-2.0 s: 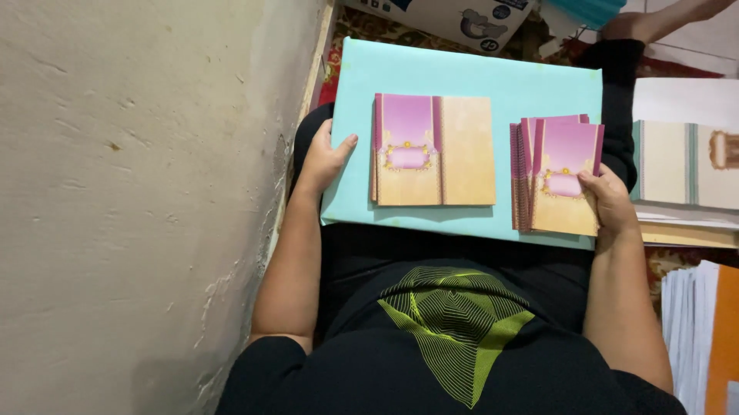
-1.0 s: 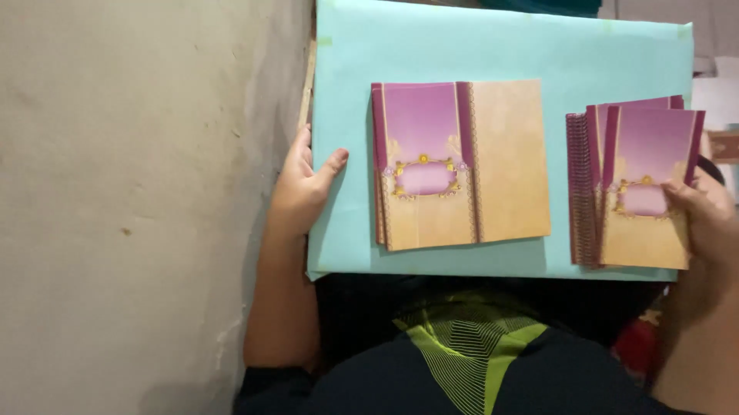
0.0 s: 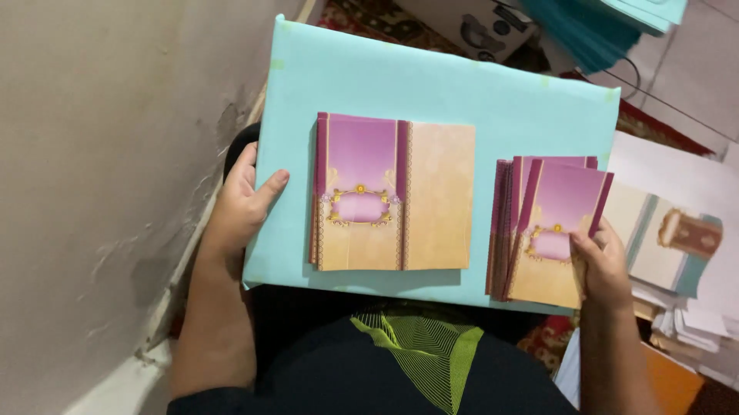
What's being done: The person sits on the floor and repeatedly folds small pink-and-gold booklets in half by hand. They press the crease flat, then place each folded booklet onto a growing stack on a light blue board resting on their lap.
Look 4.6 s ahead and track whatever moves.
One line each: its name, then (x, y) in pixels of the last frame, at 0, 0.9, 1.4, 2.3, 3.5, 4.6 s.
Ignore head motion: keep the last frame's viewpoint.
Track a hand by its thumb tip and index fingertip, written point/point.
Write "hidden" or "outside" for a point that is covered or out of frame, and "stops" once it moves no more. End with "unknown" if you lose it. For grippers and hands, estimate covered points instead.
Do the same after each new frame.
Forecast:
light blue board: (432, 173) (438, 190) (434, 187) (417, 181) (424, 178) (417, 178)
pink-and-gold booklet: (559, 235) (535, 242) (525, 245) (510, 226) (518, 217) (517, 209)
stack of folded pink-and-gold booklets: (536, 231) (517, 236) (510, 239) (494, 221) (506, 220) (502, 219)
stack of open pink-and-gold booklets: (394, 195) (392, 202) (387, 197) (378, 191) (383, 190) (376, 194)
left hand: (284, 176)/(281, 143) (297, 182)/(295, 153) (295, 168)/(282, 140) (296, 164)/(291, 144) (299, 163)/(282, 143) (412, 313)/(409, 311)
right hand: (577, 236)/(573, 216) (555, 247)/(553, 220) (545, 249)/(548, 224) (529, 224)/(531, 213) (533, 228)/(555, 200) (496, 243)/(546, 225)

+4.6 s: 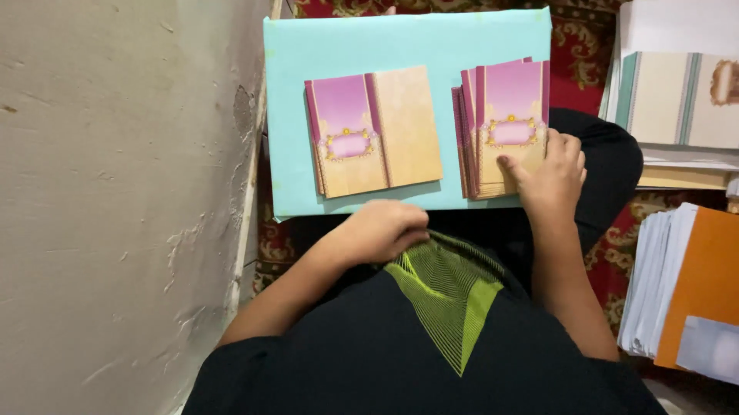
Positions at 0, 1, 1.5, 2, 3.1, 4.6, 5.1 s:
pink-and-gold booklet: (513, 123) (418, 165) (378, 132) (381, 130) (377, 127) stops
left hand: (422, 234)/(419, 233) (390, 185)/(389, 170) (332, 150)/(314, 110) (366, 165)/(350, 123) (333, 91)/(336, 66) (386, 130)/(385, 92) (383, 130)/(379, 90)
right hand: (498, 161)/(545, 132) (467, 179)/(434, 177) (429, 161)/(427, 133) (418, 153)/(422, 143) (371, 190)/(375, 128) (392, 172)/(389, 130) (409, 169)/(404, 121)

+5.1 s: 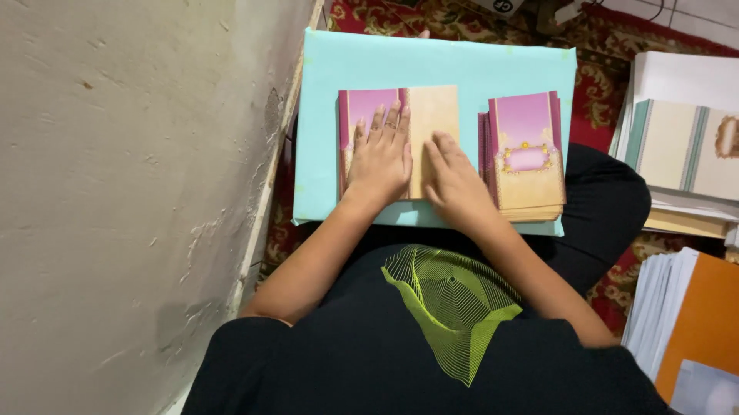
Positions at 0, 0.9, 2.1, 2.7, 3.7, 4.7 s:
pink-and-gold booklet: (527, 150) (522, 152) (419, 139) (408, 144) stops
left hand: (408, 147)/(407, 110) (407, 151)/(410, 134) (370, 144)/(362, 147) (389, 155)/(369, 121) (401, 162)/(367, 119) (417, 160)/(414, 124)
right hand: (428, 186)/(428, 140) (533, 175)/(550, 171) (456, 169)/(467, 157) (445, 173)/(447, 154) (415, 165)/(403, 134) (425, 151)/(429, 112)

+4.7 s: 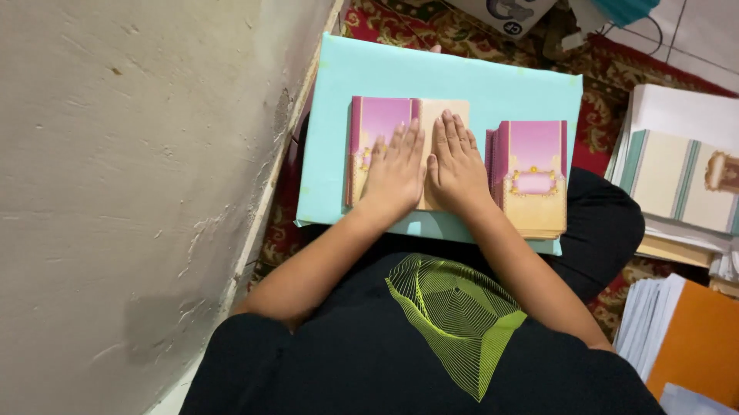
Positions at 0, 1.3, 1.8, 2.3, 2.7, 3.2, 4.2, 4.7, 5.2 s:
pink-and-gold booklet: (533, 176) (533, 176) (536, 174) (529, 158) (467, 173) (428, 158) (421, 161) stops
left hand: (423, 167)/(422, 132) (421, 171)/(419, 132) (417, 169)/(417, 131) (447, 192)/(445, 159) (436, 189)/(424, 188) (375, 171)/(369, 170) (402, 189)/(376, 151) (422, 184)/(420, 151) (425, 188)/(426, 149)
right hand: (432, 158)/(438, 120) (431, 160)/(437, 124) (519, 201)/(571, 183) (535, 191)/(542, 173) (476, 202)/(473, 195) (459, 186)/(472, 173) (424, 156)/(416, 123) (430, 160)/(437, 122) (429, 162)/(436, 125)

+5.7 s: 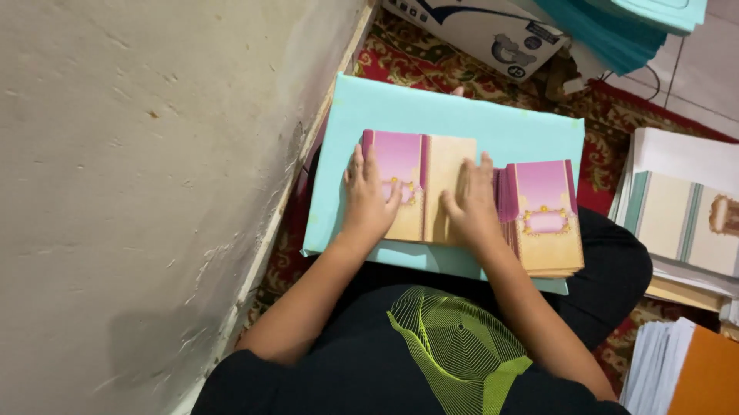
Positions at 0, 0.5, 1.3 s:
left hand: (399, 185)/(371, 147) (404, 170)/(409, 138) (386, 173)/(375, 136)
right hand: (444, 194)/(468, 158) (421, 261)/(417, 209) (444, 222)/(473, 177)

